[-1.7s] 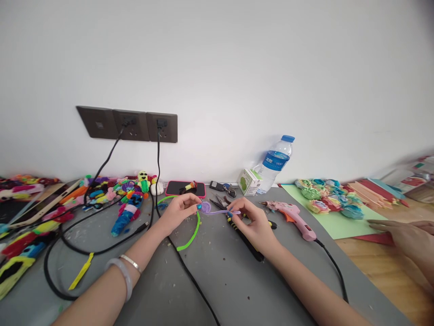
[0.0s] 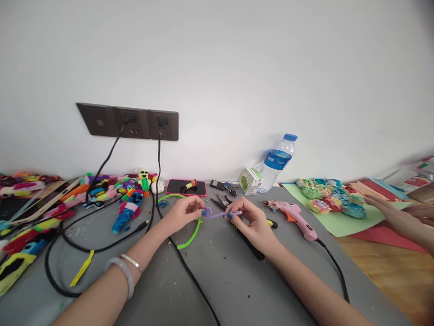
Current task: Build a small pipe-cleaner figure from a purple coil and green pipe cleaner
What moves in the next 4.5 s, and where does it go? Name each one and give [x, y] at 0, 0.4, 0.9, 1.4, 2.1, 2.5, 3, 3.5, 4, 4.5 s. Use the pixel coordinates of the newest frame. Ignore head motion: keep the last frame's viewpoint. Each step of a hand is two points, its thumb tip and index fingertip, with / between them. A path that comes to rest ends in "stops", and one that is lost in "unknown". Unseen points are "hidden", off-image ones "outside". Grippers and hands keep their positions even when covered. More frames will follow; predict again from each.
purple pipe-cleaner coil: [207, 213] [211, 220] [213, 228] [214, 237] [216, 243] [216, 243] [215, 218] [212, 214] [214, 221] [214, 224]
left hand: [206, 212]/[203, 211] [208, 218]/[206, 219] [210, 225]/[207, 227] [212, 233]/[210, 234] [213, 239]/[215, 239] [214, 239]/[216, 239] [206, 205]/[211, 212] [207, 210]/[208, 208] [211, 216]/[209, 217] [211, 220]/[211, 219]
right hand: [231, 212]/[232, 216] [230, 213]/[231, 217] [228, 214]/[229, 218] [226, 219]/[227, 222] [223, 223]/[224, 227] [223, 223]/[225, 227] [234, 208]/[235, 209] [234, 215]/[234, 219] [231, 216]/[233, 220] [230, 216]/[233, 220]

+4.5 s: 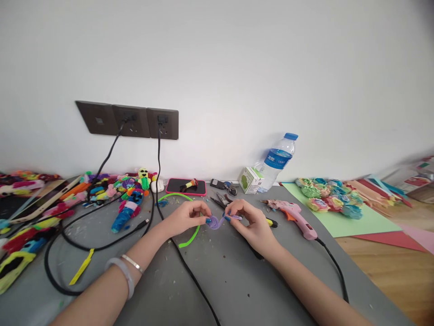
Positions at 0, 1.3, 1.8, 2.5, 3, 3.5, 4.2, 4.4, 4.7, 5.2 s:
purple pipe-cleaner coil: [214, 223] [214, 225] [214, 230] [214, 234] [208, 219] [206, 216] stops
left hand: [211, 219]/[211, 218] [213, 221]/[213, 223] [210, 225]/[213, 228] [210, 230]/[214, 232] [206, 216]/[209, 216] [206, 213]/[208, 214] [207, 212]/[207, 215] stops
right hand: [230, 215]/[233, 219] [225, 217]/[224, 220] [223, 221]/[222, 223] [220, 226]/[220, 228] [213, 210]/[214, 210] [211, 208]/[210, 204] stops

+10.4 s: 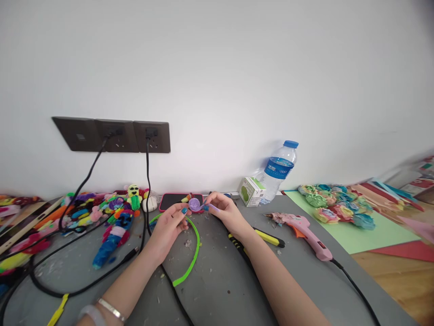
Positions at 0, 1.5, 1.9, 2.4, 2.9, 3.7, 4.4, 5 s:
purple pipe-cleaner coil: [195, 205] [197, 220] [198, 223] [195, 207] [192, 215] [199, 224] [191, 213] [192, 213]
left hand: [189, 208]/[190, 207] [197, 217]/[194, 219] [197, 221]/[193, 222] [188, 208]/[190, 208] [193, 212]/[191, 213] [198, 221]/[193, 225] [190, 211]/[191, 207] [189, 209]/[192, 208]
right hand: [205, 206]/[207, 205] [201, 211]/[204, 211] [201, 213]/[203, 212] [205, 205]/[207, 204] [201, 212]/[203, 211] [200, 215]/[201, 215] [202, 209]/[204, 208] [202, 209]/[204, 209]

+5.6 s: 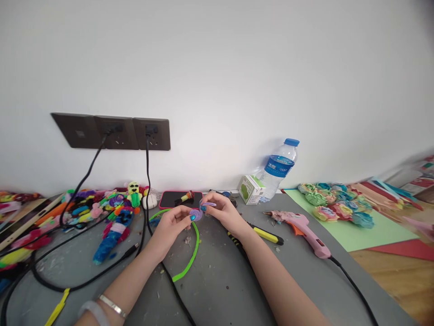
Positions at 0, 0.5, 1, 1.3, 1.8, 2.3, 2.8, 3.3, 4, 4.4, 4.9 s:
purple pipe-cleaner coil: [195, 215] [196, 213] [193, 212] [194, 212] [191, 209] [181, 201] [190, 210] stops
pink hot glue gun: [300, 223] [300, 223] [301, 225] [301, 226] [322, 218] [234, 210] [233, 219] stops
left hand: [195, 215]/[197, 214] [195, 214]/[195, 214] [193, 213]/[191, 211] [194, 215]/[192, 211] [192, 212]/[188, 212] [180, 205]/[178, 203] [187, 213]/[187, 212] [189, 215]/[188, 217] stops
right hand: [202, 206]/[202, 206] [208, 199]/[206, 199] [252, 185]/[253, 189] [298, 230]/[315, 240] [318, 230]/[320, 236] [232, 230]/[224, 231] [229, 237]/[223, 238] [227, 237]/[223, 240] [225, 236]/[225, 242] stops

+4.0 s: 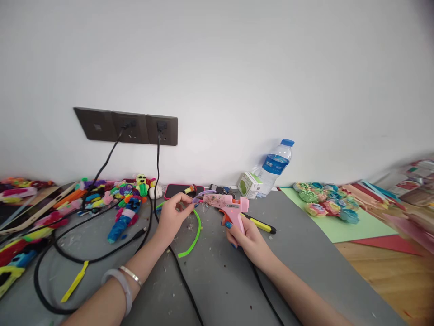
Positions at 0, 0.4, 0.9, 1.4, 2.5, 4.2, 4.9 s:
pink hot glue gun: [231, 206] [231, 206] [231, 206] [231, 207] [229, 211] [318, 242] [318, 242]
left hand: [193, 204]/[192, 206] [193, 203]/[192, 206] [193, 203]/[192, 206] [191, 203]/[190, 204] [194, 203]/[192, 206] [191, 200]/[193, 198] [191, 199]/[193, 195]
right hand: [225, 220]/[225, 227] [225, 222]/[225, 227] [225, 223]/[226, 227] [225, 226]/[233, 235] [224, 230]/[225, 234] [310, 225]/[331, 245] [212, 194]/[209, 193]

